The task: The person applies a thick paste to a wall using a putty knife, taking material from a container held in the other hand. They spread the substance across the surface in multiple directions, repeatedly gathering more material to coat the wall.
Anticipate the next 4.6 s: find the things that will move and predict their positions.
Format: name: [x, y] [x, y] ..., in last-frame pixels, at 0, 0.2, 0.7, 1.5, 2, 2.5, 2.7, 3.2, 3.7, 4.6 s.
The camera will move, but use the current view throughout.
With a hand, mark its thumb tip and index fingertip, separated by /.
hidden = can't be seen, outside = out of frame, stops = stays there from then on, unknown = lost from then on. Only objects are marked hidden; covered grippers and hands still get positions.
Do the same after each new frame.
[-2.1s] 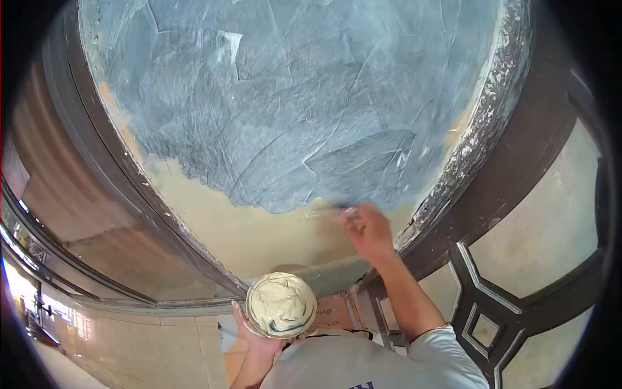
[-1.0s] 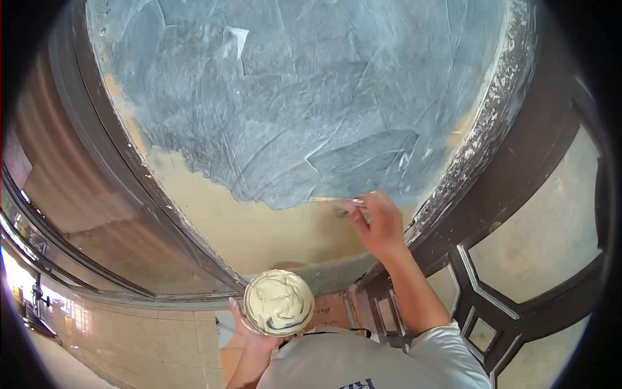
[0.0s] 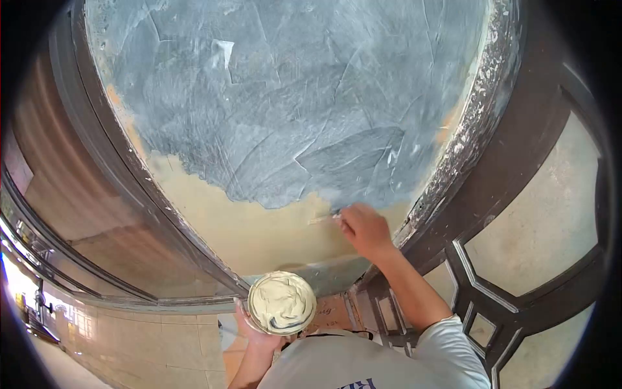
round tub of cream paste: [282, 303] [281, 305] [282, 303] [284, 301] [275, 301] [256, 303] [247, 308] [227, 318] [218, 316] [211, 316]
pink plastic putty knife: [328, 218] [332, 205] [342, 220] [338, 207] [326, 240] [314, 250] [309, 238] [296, 224] [303, 226] [278, 274]
right hand: [343, 222]/[347, 216] [352, 211]/[355, 206] [359, 221]/[364, 213] [355, 212]/[357, 204] [343, 236]/[350, 232] [323, 259]/[325, 249] [316, 247]/[318, 237] [306, 229]/[304, 231] [313, 231]/[312, 235] [281, 279]/[282, 276]

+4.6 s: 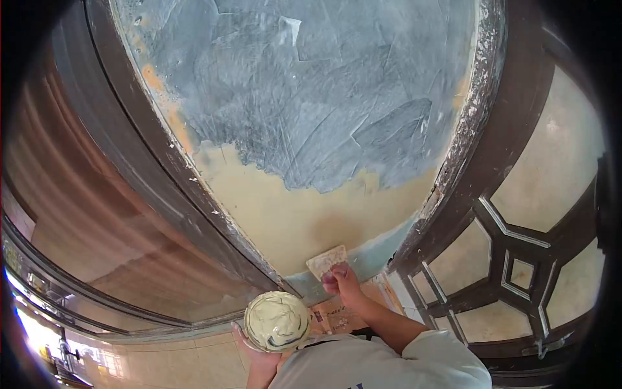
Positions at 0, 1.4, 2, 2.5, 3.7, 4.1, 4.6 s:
round tub of cream paste: [277, 322] [305, 318] [292, 325] [283, 325] [283, 326] [311, 313] [343, 295]
pink plastic putty knife: [328, 265] [341, 220] [300, 235] [295, 265] [329, 273] [372, 250] [398, 234]
left hand: [233, 325]/[258, 304] [262, 326]/[287, 302] [250, 331]/[274, 309] [241, 328]/[267, 308] [243, 333]/[267, 310] [267, 318]/[293, 296] [305, 308]/[322, 280]
right hand: [333, 268]/[332, 266] [350, 220]/[357, 219] [307, 241]/[310, 236] [307, 267]/[313, 262] [336, 275]/[341, 273] [377, 252]/[385, 251] [401, 238]/[403, 238]

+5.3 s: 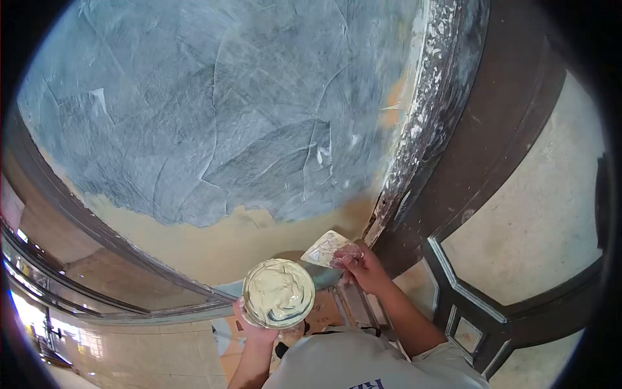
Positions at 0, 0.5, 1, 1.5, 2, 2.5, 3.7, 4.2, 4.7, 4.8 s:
round tub of cream paste: [278, 294] [284, 292] [274, 296] [244, 295] [239, 297] [246, 312] [238, 308] [238, 306] [244, 306] [245, 306]
pink plastic putty knife: [329, 251] [332, 245] [322, 249] [306, 252] [261, 254] [243, 262] [291, 241] [291, 216] [287, 214] [286, 207]
left hand: [239, 296]/[262, 275] [243, 301]/[266, 274] [237, 307]/[257, 279] [211, 319]/[228, 290] [205, 328]/[221, 300] [216, 331]/[231, 302] [202, 309]/[224, 292] [202, 306]/[225, 290] [209, 306]/[230, 290] [209, 306]/[230, 291]
right hand: [344, 259]/[343, 249] [348, 252]/[349, 237] [341, 254]/[340, 239] [332, 270]/[324, 258] [287, 289]/[280, 286] [268, 292]/[262, 292] [297, 241]/[311, 232] [305, 219]/[311, 205] [301, 216]/[305, 203] [301, 211]/[304, 197]

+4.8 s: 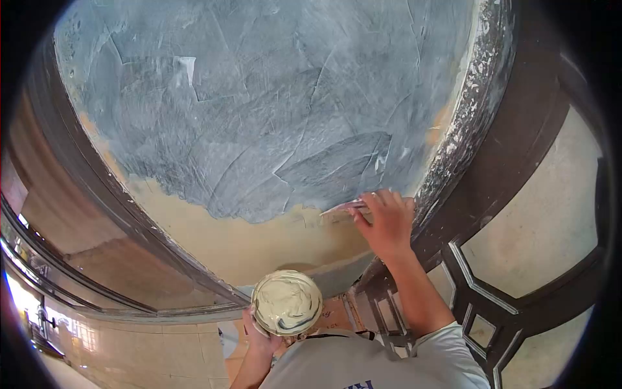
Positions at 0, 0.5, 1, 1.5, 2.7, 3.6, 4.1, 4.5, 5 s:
round tub of cream paste: [288, 303] [284, 305] [277, 306] [270, 308] [263, 311] [263, 310] [261, 309] [256, 310] [243, 312]
pink plastic putty knife: [345, 207] [331, 219] [327, 206] [313, 220] [333, 234] [316, 222] [331, 209] [329, 205] [316, 221]
left hand: [251, 304]/[272, 289] [249, 306]/[272, 291] [242, 307]/[263, 292] [236, 307]/[256, 292] [228, 309]/[250, 296] [229, 310]/[249, 294] [228, 306]/[248, 295] [225, 306]/[245, 296] [227, 317]/[238, 301]
right hand: [358, 211]/[363, 198] [342, 221]/[343, 209] [339, 210]/[344, 198] [326, 223]/[332, 210] [343, 235]/[349, 225] [330, 228]/[334, 220] [348, 217]/[353, 207] [346, 212]/[354, 200] [328, 223]/[334, 213]

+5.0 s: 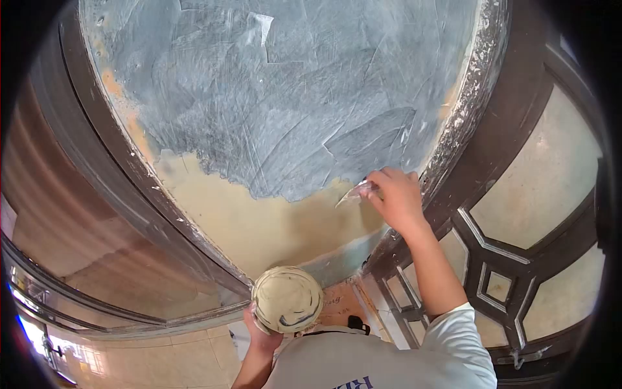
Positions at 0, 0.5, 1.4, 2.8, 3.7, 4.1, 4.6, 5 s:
round tub of cream paste: [288, 300] [273, 304] [269, 304] [331, 283] [349, 292] [321, 299] [287, 302] [275, 302]
pink plastic putty knife: [357, 192] [338, 236] [347, 188] [362, 244] [359, 254] [356, 233] [333, 183] [322, 189]
left hand: [273, 307]/[278, 289] [238, 303]/[258, 289] [237, 305]/[254, 292] [324, 311]/[317, 289] [337, 313]/[330, 293] [295, 323]/[299, 299] [259, 318]/[269, 295] [247, 316]/[258, 296]
right hand: [368, 192]/[374, 182] [350, 235]/[355, 224] [363, 192]/[372, 186] [372, 263]/[368, 254] [376, 268]/[380, 264] [370, 230]/[375, 219] [347, 183]/[353, 171] [343, 184]/[349, 168]

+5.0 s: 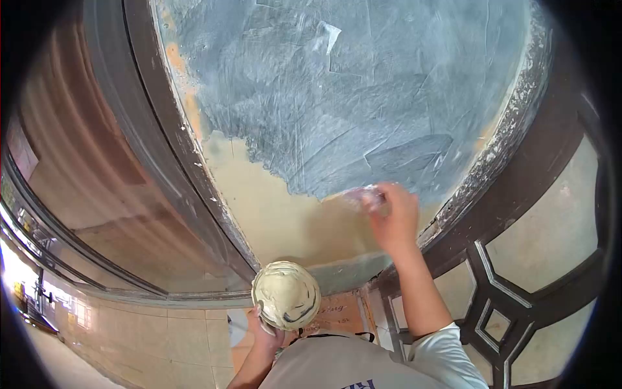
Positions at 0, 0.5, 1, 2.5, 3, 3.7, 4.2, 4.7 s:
round tub of cream paste: [286, 296] [284, 297] [288, 300] [288, 310] [285, 309] stops
pink plastic putty knife: [356, 197] [376, 193] [366, 197] [356, 190] [339, 202] [360, 182] [340, 190] [343, 192]
left hand: [256, 303]/[270, 287] [253, 304]/[269, 289] [258, 308]/[273, 290] [260, 319]/[274, 301] [256, 320]/[269, 300] stops
right hand: [375, 196]/[384, 183] [389, 194]/[400, 184] [382, 200]/[392, 189] [366, 195]/[369, 186] [356, 202]/[356, 191] [371, 186]/[374, 173] [356, 190]/[359, 179] [360, 190]/[363, 177]

